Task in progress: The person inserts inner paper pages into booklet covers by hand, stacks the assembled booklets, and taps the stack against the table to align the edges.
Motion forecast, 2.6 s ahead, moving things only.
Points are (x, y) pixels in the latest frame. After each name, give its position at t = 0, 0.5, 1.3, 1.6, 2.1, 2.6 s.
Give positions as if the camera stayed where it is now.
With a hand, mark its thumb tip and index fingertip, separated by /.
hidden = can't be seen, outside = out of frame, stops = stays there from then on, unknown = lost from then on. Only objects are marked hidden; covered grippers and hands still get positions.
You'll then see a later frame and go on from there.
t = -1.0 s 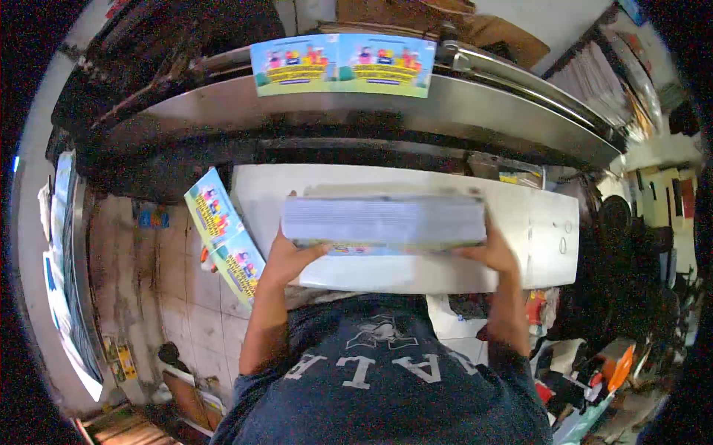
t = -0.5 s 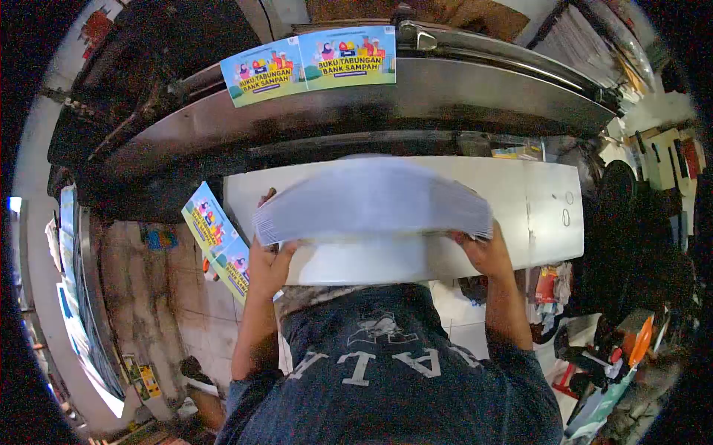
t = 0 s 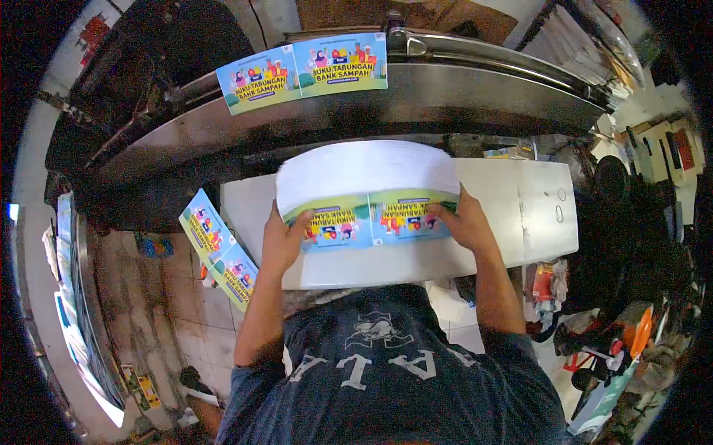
stack of assembled booklets: (368, 195) (376, 226) (334, 204) (382, 181) (362, 217) (373, 228)
left hand: (309, 217)/(290, 197) (318, 247)/(288, 212) (310, 228)/(277, 207) (342, 259)/(302, 202) (338, 271)/(289, 210) (337, 278)/(265, 204)
right hand: (433, 209)/(444, 179) (442, 235)/(460, 190) (378, 227)/(376, 192) (354, 245)/(359, 210) (364, 254)/(366, 227) (385, 240)/(385, 220)

